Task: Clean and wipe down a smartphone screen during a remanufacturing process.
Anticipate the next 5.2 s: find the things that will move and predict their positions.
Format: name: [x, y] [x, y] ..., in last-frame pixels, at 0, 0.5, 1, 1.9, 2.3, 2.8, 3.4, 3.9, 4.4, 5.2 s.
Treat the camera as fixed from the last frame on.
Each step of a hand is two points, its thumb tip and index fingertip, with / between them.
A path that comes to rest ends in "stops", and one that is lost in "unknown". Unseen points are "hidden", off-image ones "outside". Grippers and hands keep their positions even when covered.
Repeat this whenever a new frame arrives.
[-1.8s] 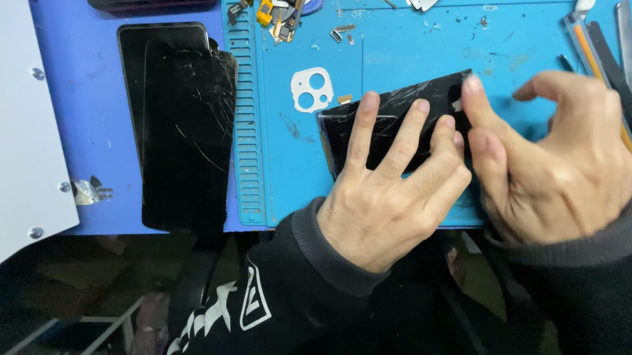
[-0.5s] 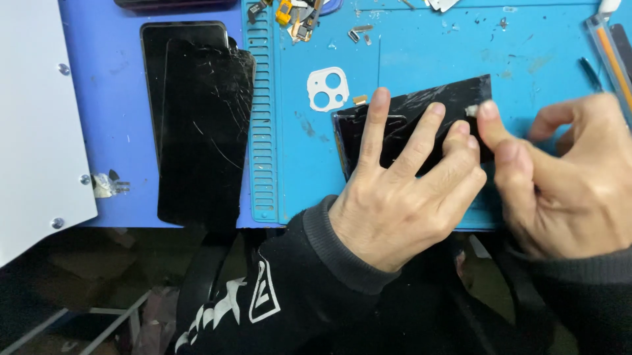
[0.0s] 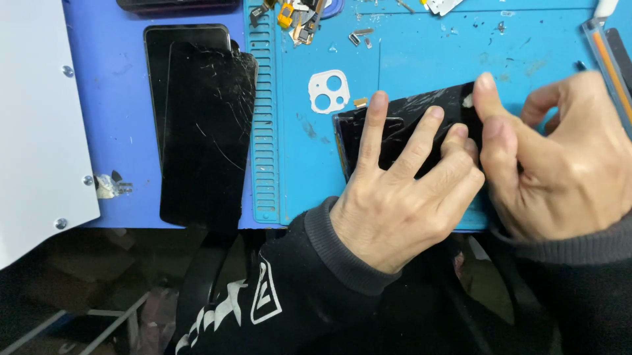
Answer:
black rectangular display panel: [415, 130] [416, 134] [418, 146] [415, 144] [418, 145] [421, 147] [419, 150] [420, 149] [414, 149] [415, 148]
small whitish adhesive wad: [468, 101] [476, 108] [530, 104] [484, 123] [490, 122] [486, 113] [482, 118] [480, 107] [469, 103] [477, 114]
left hand: [450, 175]/[449, 165] [455, 180]/[458, 163] [456, 180]/[455, 180] [466, 178]/[458, 176] [462, 179]/[449, 179] [462, 184]/[458, 178] [462, 184]/[460, 176] [467, 187]/[465, 182] [460, 185]/[463, 178] [458, 184]/[461, 180]
right hand: [493, 113]/[478, 84] [503, 140]/[489, 104] [554, 147]/[551, 113] [491, 166]/[495, 115] [506, 138]/[506, 107] [494, 152]/[494, 112] [508, 146]/[492, 140] [507, 121]/[490, 126] [495, 117]/[478, 115] [496, 104]/[473, 95]

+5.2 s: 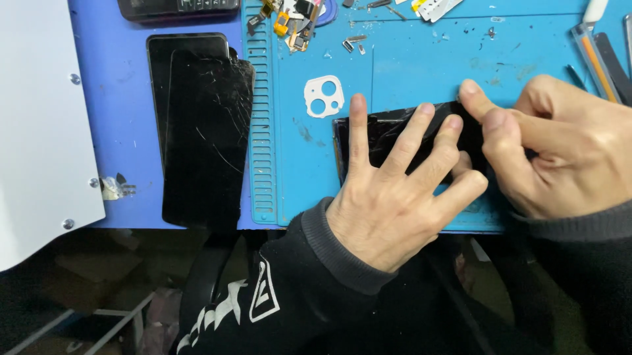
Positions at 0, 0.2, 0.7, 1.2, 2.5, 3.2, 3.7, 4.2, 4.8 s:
small whitish adhesive wad: [473, 113] [475, 115] [466, 116] [484, 121] [491, 159] [479, 125] [490, 110] [487, 101] [490, 112]
left hand: [454, 180]/[457, 177] [458, 182]/[461, 176] [452, 185]/[455, 177] [455, 177]/[446, 176] [442, 191]/[461, 165] [446, 191]/[457, 166] [443, 183]/[452, 171] [448, 177]/[450, 172] [447, 175]/[441, 175]
right hand: [490, 103]/[468, 95] [507, 133]/[483, 135] [483, 127]/[480, 105] [499, 146]/[498, 110] [511, 176]/[508, 146] [488, 164]/[479, 133] [482, 144]/[474, 110] [466, 128]/[464, 100] [486, 151]/[474, 115]

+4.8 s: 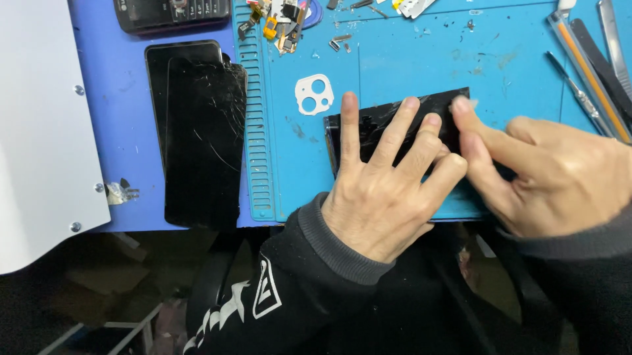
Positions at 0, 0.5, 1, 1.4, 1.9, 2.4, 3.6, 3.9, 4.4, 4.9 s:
black rectangular display panel: [400, 137] [399, 137] [397, 141] [395, 143] [397, 143] [398, 141] [398, 141] [397, 139] [399, 140] [417, 131]
small whitish adhesive wad: [471, 104] [455, 102] [454, 104] [452, 98] [452, 103] [454, 109] [444, 127] [441, 130] [449, 145] outside
left hand: [435, 166]/[430, 166] [436, 167]/[431, 165] [429, 173]/[432, 165] [426, 177]/[429, 170] [427, 181]/[434, 169] [427, 172]/[428, 170] [429, 171]/[434, 156] [432, 175]/[431, 158] [430, 174]/[437, 152] [479, 238]/[475, 118]
right hand: [471, 141]/[457, 107] [468, 135]/[460, 102] [466, 140]/[460, 106] [465, 115]/[459, 93] [471, 129]/[462, 94] [479, 137]/[465, 106] [455, 145]/[448, 109] [454, 162]/[447, 121] [467, 163]/[464, 132] outside

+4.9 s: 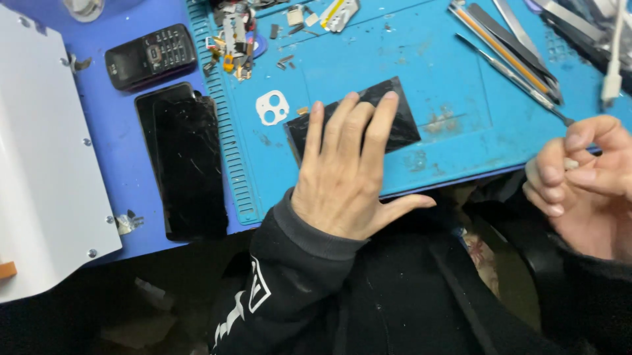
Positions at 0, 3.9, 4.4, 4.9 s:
black rectangular display panel: [353, 121] [289, 151] stops
dirty white cloth: hidden hidden [352, 272] [194, 299]
left hand: [428, 205]/[388, 101] [315, 328]/[347, 303] outside/[328, 246] [195, 330]/[170, 286]

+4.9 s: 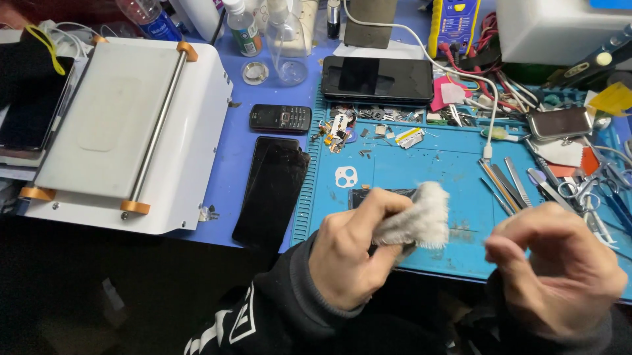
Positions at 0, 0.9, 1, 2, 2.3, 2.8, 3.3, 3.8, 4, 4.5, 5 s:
dirty white cloth: [417, 219] [413, 270] [381, 247] [302, 233] [312, 226] [304, 229] [309, 230] [318, 230] [321, 228] [324, 226] [334, 250]
clear spray bottle: [287, 47] [287, 47] [287, 47] [409, 221] [375, 303] [369, 303] [378, 302] [382, 300] [385, 301] [406, 259] [274, 52]
left hand: [404, 238]/[409, 210] [383, 284]/[398, 267] [362, 276]/[389, 246] [269, 224]/[304, 207] [280, 218]/[325, 207] [279, 226]/[320, 208] [284, 226]/[324, 217] [290, 231]/[328, 215] [293, 227]/[332, 208] [290, 223]/[331, 208] [296, 239]/[336, 227]
right hand: [475, 233]/[498, 205] [441, 232]/[431, 215] [401, 171]/[395, 157] [469, 218]/[447, 183] [379, 300]/[360, 237] [367, 295]/[348, 255] [378, 287]/[363, 267] [386, 290]/[360, 246] [387, 304]/[367, 270] [413, 245]/[385, 207] [265, 19]/[270, 12]

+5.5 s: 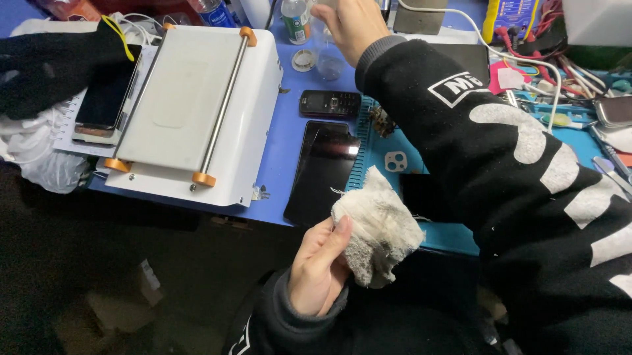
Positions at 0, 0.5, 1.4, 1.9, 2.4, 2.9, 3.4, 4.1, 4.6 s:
black rectangular display panel: [427, 197] [427, 197] [427, 197] [427, 197] [427, 197] [427, 197] [450, 208] stops
dirty white cloth: [378, 227] [383, 228] [483, 268] [521, 272] [531, 282] [553, 243] [505, 228] [501, 212] [505, 218]
clear spray bottle: [330, 44] [335, 58] hidden hidden hidden hidden hidden hidden hidden
left hand: [343, 217]/[378, 205] [349, 220]/[385, 214] [453, 232]/[457, 200] [505, 297]/[509, 280] [529, 310]/[519, 305] [461, 229]/[458, 192] [469, 236]/[462, 197] stops
right hand: [315, 8]/outside [385, 35]/[375, 30] [521, 280]/[501, 264] [573, 297]/[534, 281] [550, 304]/[508, 279] [548, 254]/[536, 243] [514, 241]/[501, 227] [514, 228]/[494, 217] [518, 237]/[496, 218]

